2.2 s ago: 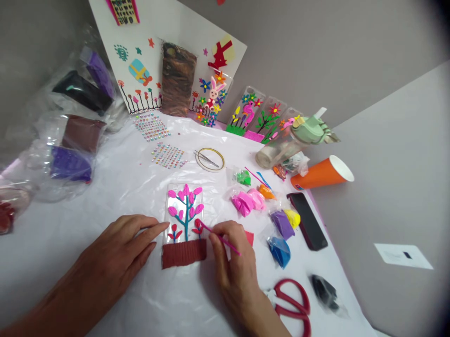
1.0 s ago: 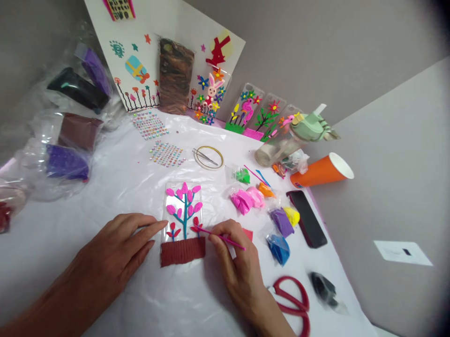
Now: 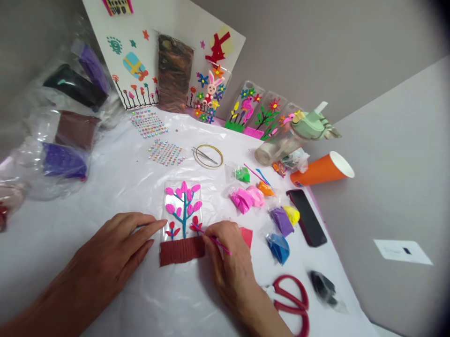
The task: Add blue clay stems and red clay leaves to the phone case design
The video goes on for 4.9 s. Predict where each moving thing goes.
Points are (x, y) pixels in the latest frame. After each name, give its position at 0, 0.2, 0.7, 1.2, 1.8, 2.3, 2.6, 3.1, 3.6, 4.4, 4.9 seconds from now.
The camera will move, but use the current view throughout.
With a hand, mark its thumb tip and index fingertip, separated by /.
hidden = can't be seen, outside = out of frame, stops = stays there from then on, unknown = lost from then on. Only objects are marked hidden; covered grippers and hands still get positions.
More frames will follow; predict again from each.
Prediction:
pink plastic sculpting tool: (212, 240) (213, 242) (214, 240) (215, 238) (214, 239) (227, 238) (223, 242) (214, 243) (212, 247) (218, 247) (209, 244)
right hand: (211, 236)/(202, 241) (211, 237)/(201, 242) (213, 238)/(205, 241) (211, 235)/(203, 239) (212, 237)/(203, 241) (220, 237)/(215, 239) (216, 238)/(212, 243) (214, 241)/(206, 247) (215, 245)/(203, 253) stops

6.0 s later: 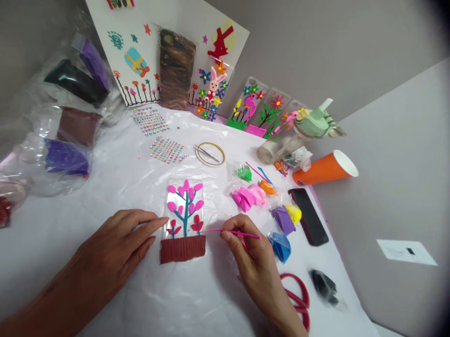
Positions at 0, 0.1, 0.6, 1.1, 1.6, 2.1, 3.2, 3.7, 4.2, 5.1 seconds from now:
pink plastic sculpting tool: (233, 232) (232, 232) (226, 232) (227, 232) (227, 232) (236, 229) (193, 262) (189, 257) (181, 256) (183, 253)
left hand: (153, 239)/(168, 222) (153, 239)/(168, 222) (153, 239)/(168, 221) (151, 239)/(167, 222) (152, 240)/(168, 222) (152, 241)/(168, 223) (154, 241)/(168, 237) (154, 240)/(167, 234) stops
right hand: (228, 230)/(224, 238) (226, 230)/(223, 238) (224, 230)/(219, 238) (225, 230)/(219, 236) (227, 229)/(220, 234) (230, 228)/(224, 230) (196, 257)/(182, 263) (195, 259)/(177, 264) (192, 257)/(173, 268) (192, 248)/(175, 256)

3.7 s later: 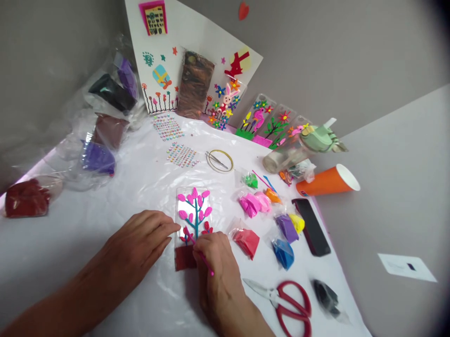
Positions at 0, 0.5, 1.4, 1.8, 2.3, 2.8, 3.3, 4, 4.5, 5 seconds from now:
right hand: (207, 258)/(192, 261) (204, 256)/(188, 264) (205, 247)/(190, 253) (208, 248)/(192, 255) (207, 249)/(190, 256) (207, 249)/(197, 256) (204, 248)/(190, 257) (204, 253)/(191, 261) (204, 251)/(191, 260) (202, 250)/(190, 256)

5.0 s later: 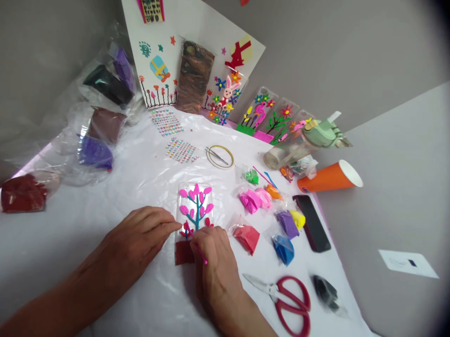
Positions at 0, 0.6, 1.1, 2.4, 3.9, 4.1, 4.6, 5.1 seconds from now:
pink plastic sculpting tool: (198, 246) (200, 245) (202, 245) (201, 241) (202, 250) (211, 249) (201, 244) (203, 245)

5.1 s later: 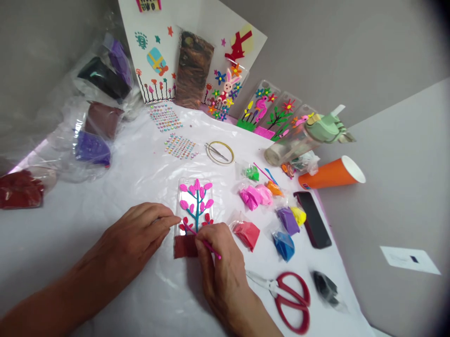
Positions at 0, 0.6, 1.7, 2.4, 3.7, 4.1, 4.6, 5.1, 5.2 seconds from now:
left hand: (164, 227)/(182, 224) (164, 228)/(181, 223) (162, 226)/(181, 223) (165, 225)/(181, 222) (168, 229)/(181, 230) stops

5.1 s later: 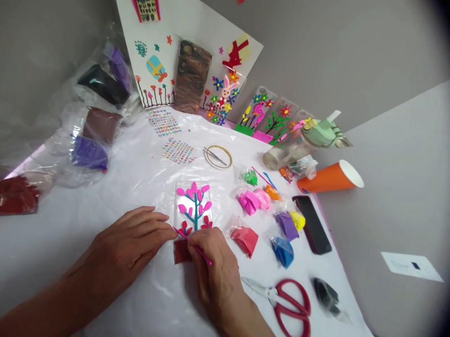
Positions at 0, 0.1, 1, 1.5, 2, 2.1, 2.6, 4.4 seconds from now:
pink plastic sculpting tool: (194, 246) (194, 246) (199, 248) (204, 245) (200, 242) (213, 243) (238, 232) hidden
clear phone case with pink-leaved clay tree: (193, 222) (193, 222) (193, 222) (193, 222) (193, 222) (193, 222) (197, 229) (186, 227)
left hand: (160, 239)/(177, 236) (159, 240)/(178, 238) (163, 237)/(180, 237) (163, 239)/(179, 237) (166, 241)/(179, 238) (168, 242)/(180, 239) (171, 245)/(183, 237) (172, 242)/(175, 248)
right hand: (200, 245)/(186, 255) (200, 245)/(187, 256) (206, 247)/(191, 256) (205, 246)/(193, 248) (204, 245)/(194, 248) (209, 245)/(202, 245) (242, 230)/(237, 236) unknown

